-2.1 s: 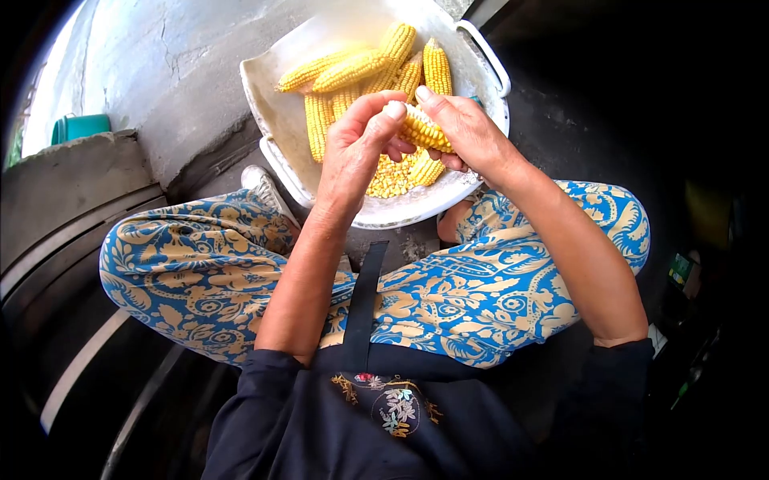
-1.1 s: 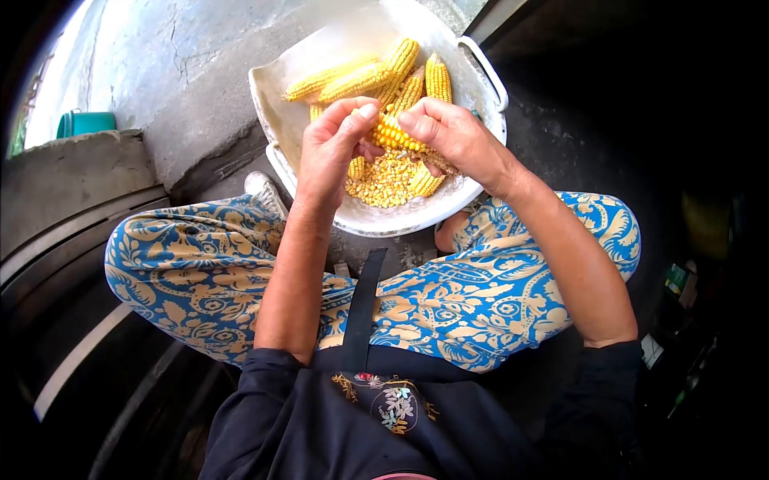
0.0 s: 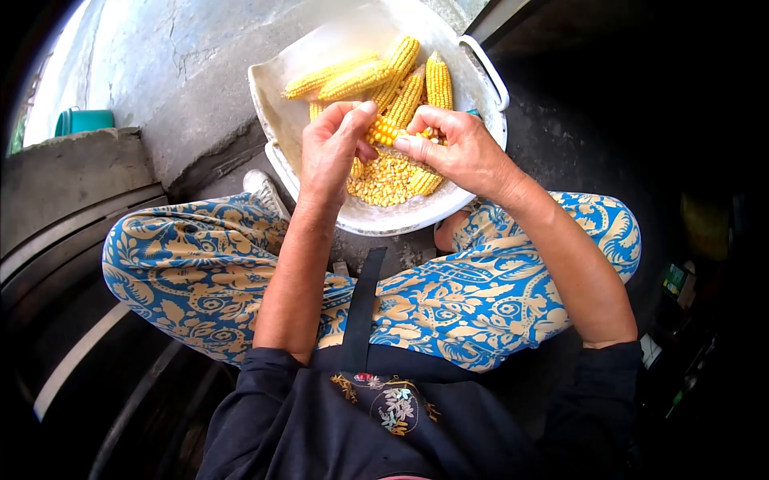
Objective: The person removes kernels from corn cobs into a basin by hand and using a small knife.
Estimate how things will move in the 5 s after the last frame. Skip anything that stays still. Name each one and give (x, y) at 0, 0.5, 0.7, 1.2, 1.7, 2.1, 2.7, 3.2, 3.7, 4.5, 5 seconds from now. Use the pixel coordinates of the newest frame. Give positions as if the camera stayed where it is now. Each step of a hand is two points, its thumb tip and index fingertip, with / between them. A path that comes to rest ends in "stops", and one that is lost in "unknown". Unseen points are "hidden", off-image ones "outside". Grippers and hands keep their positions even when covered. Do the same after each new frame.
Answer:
partly shelled corn cob: (396, 138) (398, 141) (399, 145) (396, 151) (416, 158) (418, 159) (416, 128) (398, 135) (385, 152) stops
left hand: (369, 106)/(374, 114) (366, 105)/(373, 111) (366, 105)/(373, 111) (366, 107)/(373, 107) (388, 114)/(398, 110) (393, 117)/(389, 107) (434, 144)/(424, 118) (416, 146)/(414, 148) (407, 171)/(398, 155) stops
right hand: (399, 144)/(416, 143) (402, 137)/(419, 152) (400, 142)/(416, 153) (403, 139)/(412, 154) (400, 128)/(406, 146) (410, 109)/(415, 141) (414, 105)/(437, 112) (409, 120)/(409, 131) (396, 127)/(400, 144) (403, 125)/(396, 139) (391, 148)/(398, 140)

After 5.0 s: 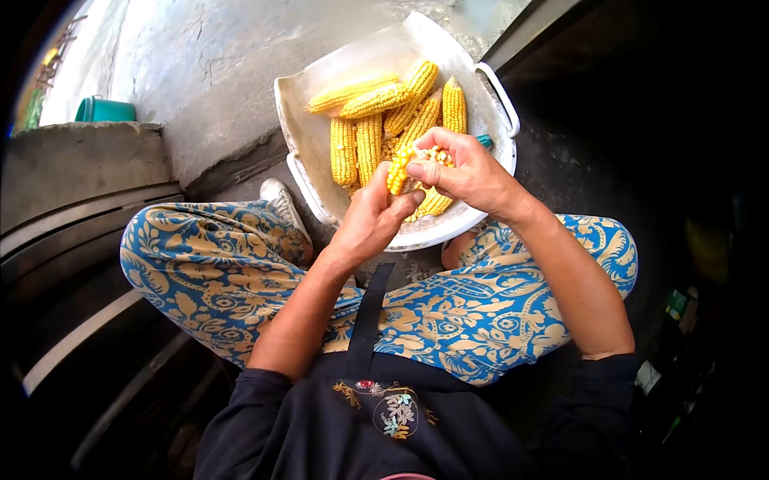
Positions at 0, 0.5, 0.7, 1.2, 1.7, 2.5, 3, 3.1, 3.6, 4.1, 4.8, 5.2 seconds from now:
partly shelled corn cob: (402, 173) (399, 180) (403, 183) (418, 186) (406, 186) (418, 186) (420, 196) (416, 193) (425, 203) (409, 184) (414, 185) (414, 197)
left hand: (421, 190)/(412, 170) (418, 200)/(409, 175) (421, 204)/(416, 179) (432, 204)/(424, 190) (427, 212)/(434, 208) (429, 207)/(426, 196) (424, 216)/(421, 202) (427, 216)/(427, 201) (435, 219)/(429, 209) (430, 211)/(421, 216) (429, 215)/(426, 218) (429, 217)/(431, 209)
right hand: (408, 167)/(413, 160) (410, 170)/(410, 158) (411, 176)/(408, 167) (424, 143)/(419, 169) (415, 160)/(406, 161) (405, 187)/(422, 170) (413, 198)/(415, 187) (412, 197)/(411, 185) (414, 168)/(422, 181) (413, 181)/(411, 178) (417, 208)/(413, 170) (417, 207)/(406, 176)

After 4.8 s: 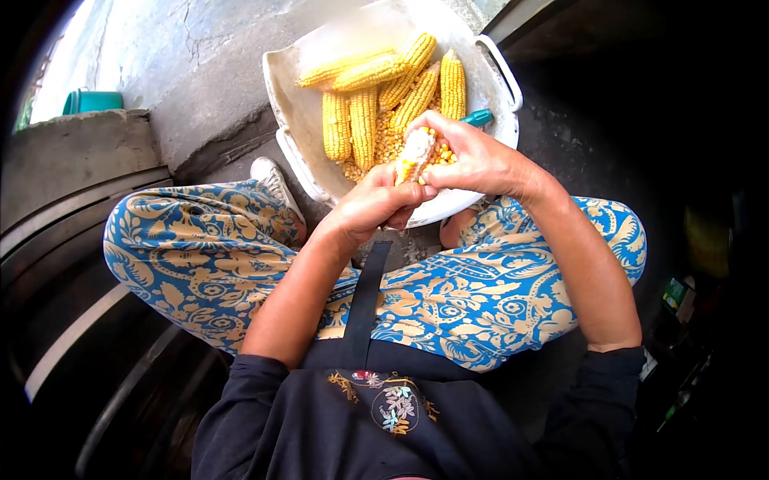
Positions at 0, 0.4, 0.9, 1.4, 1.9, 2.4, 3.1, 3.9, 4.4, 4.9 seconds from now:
partly shelled corn cob: (413, 158) (414, 171) (420, 173) (408, 143) (373, 120) (378, 114) hidden hidden hidden hidden
left hand: (431, 191)/(426, 194) (430, 193)/(432, 184) (432, 195)/(420, 188) (428, 169)/(418, 150) (385, 136)/(392, 141) (387, 119)/(387, 134) (377, 58)/(364, 53) outside (417, 11)/(412, 5) (411, 4)/outside
right hand: (418, 183)/(412, 142) (418, 183)/(405, 149) (412, 155)/(421, 159) (440, 110)/(437, 117) (447, 124)/(435, 119) (423, 195)/(427, 188) (436, 238)/(434, 226) (478, 239)/(473, 231) (493, 223)/(487, 216) (496, 223)/(491, 214)

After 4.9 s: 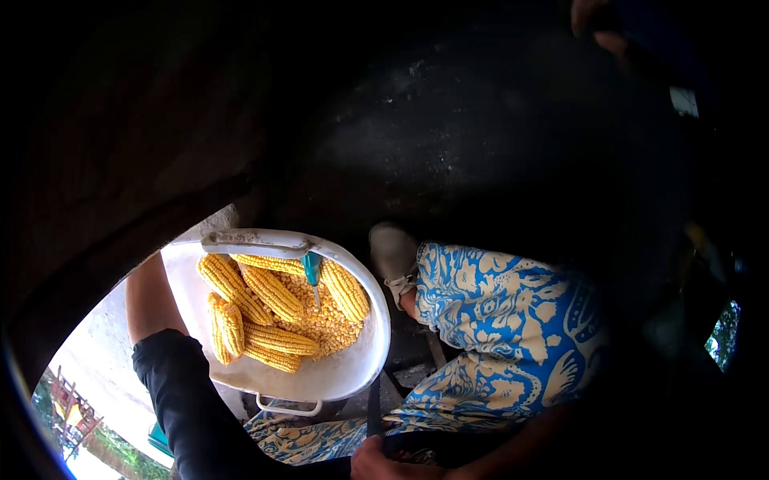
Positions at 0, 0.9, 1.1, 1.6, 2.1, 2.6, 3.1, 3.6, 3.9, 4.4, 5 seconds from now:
teal-handled screwdriver-like tool: (314, 278) (314, 278) (315, 284) (318, 299) (322, 313) (326, 294) (352, 280) (297, 342) (328, 392) (333, 400) (328, 403)
yellow corn cob with silk: (232, 329) (232, 329) (232, 329) (232, 329) (232, 329) (229, 321) (237, 367) (237, 392) (229, 398) (223, 392) (222, 395)
left hand: (167, 220)/(162, 218) (278, 344)/(274, 333) (316, 322)/(302, 312) (331, 280)/(308, 263) (336, 354)/(314, 342) (250, 329)/(217, 323) (212, 383)/(219, 354) (215, 407)/(218, 387) (201, 412)/(203, 391) (200, 409)/(204, 389) (204, 409)/(201, 395)
right hand: (368, 477)/(366, 461) (368, 441)/(357, 431) (300, 436)/(285, 421) (289, 421)/(273, 392) (340, 352)/(328, 332) (339, 358)/(326, 342) (359, 328)/(354, 307) (329, 427)/(305, 403) (352, 462)/(313, 451) (351, 463)/(309, 455) (346, 462)/(312, 451)

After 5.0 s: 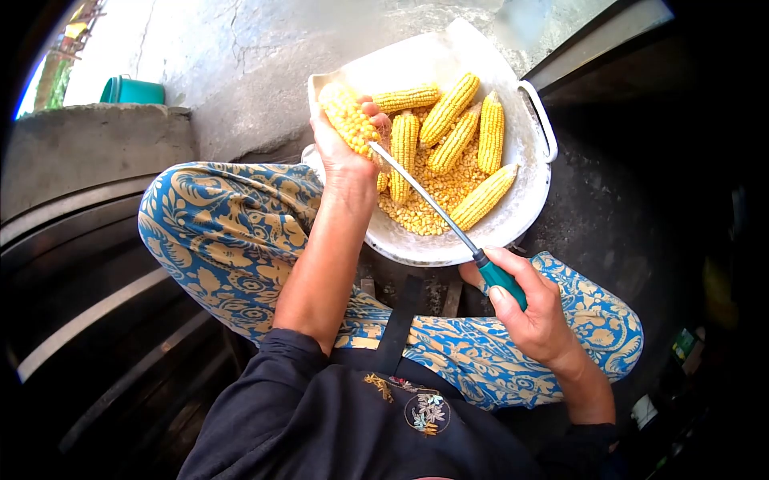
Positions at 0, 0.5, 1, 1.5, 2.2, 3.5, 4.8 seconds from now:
teal-handled screwdriver-like tool: (466, 242) (461, 242) (463, 241) (475, 237) (475, 227) (454, 236) (468, 226)
yellow corn cob with silk: (348, 119) (356, 119) (370, 131) (376, 123) (360, 116) (375, 159) (399, 193)
left hand: (316, 99)/(346, 91) (321, 102)/(357, 97) (335, 111)/(369, 103) (339, 97)/(377, 91) (319, 76)/(359, 82) (344, 120)/(370, 125) (392, 137)/(414, 142)
right hand: (496, 292)/(492, 252) (482, 291)/(481, 253) (480, 284)/(480, 251) (505, 277)/(491, 248) (503, 280)/(511, 243) (467, 268)/(462, 239) (467, 245)/(462, 218)

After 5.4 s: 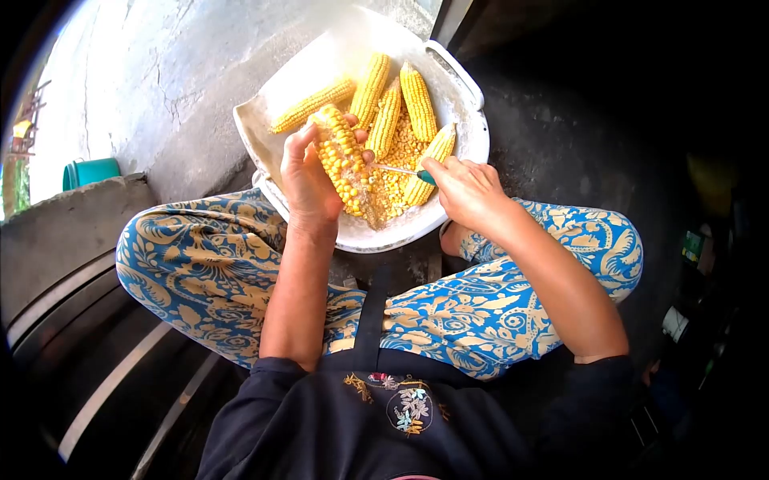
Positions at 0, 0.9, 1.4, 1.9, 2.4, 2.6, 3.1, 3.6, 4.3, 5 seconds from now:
teal-handled screwdriver-like tool: (416, 174) (428, 140) stops
yellow corn cob with silk: (342, 161) (372, 177) (388, 181) (395, 181) (395, 192) (400, 196) (402, 201) (403, 203) (404, 205) (389, 197)
left hand: (307, 123)/(338, 110) (319, 119)/(348, 123) (326, 123)/(369, 130) (330, 123)/(382, 134) (331, 128)/(382, 139) (343, 127)/(393, 143) (351, 125)/(395, 146) (355, 122)/(400, 145) (349, 126)/(392, 139) (335, 121)/(377, 137)
right hand: (447, 184)/(430, 164) (378, 160)/(364, 135) (378, 152)/(368, 136) (380, 146)/(361, 141) (389, 145)/(366, 153) (382, 146)/(367, 153) (388, 145)/(362, 143) (393, 145)/(364, 142) (388, 147)/(368, 145) (389, 167)/(370, 144)

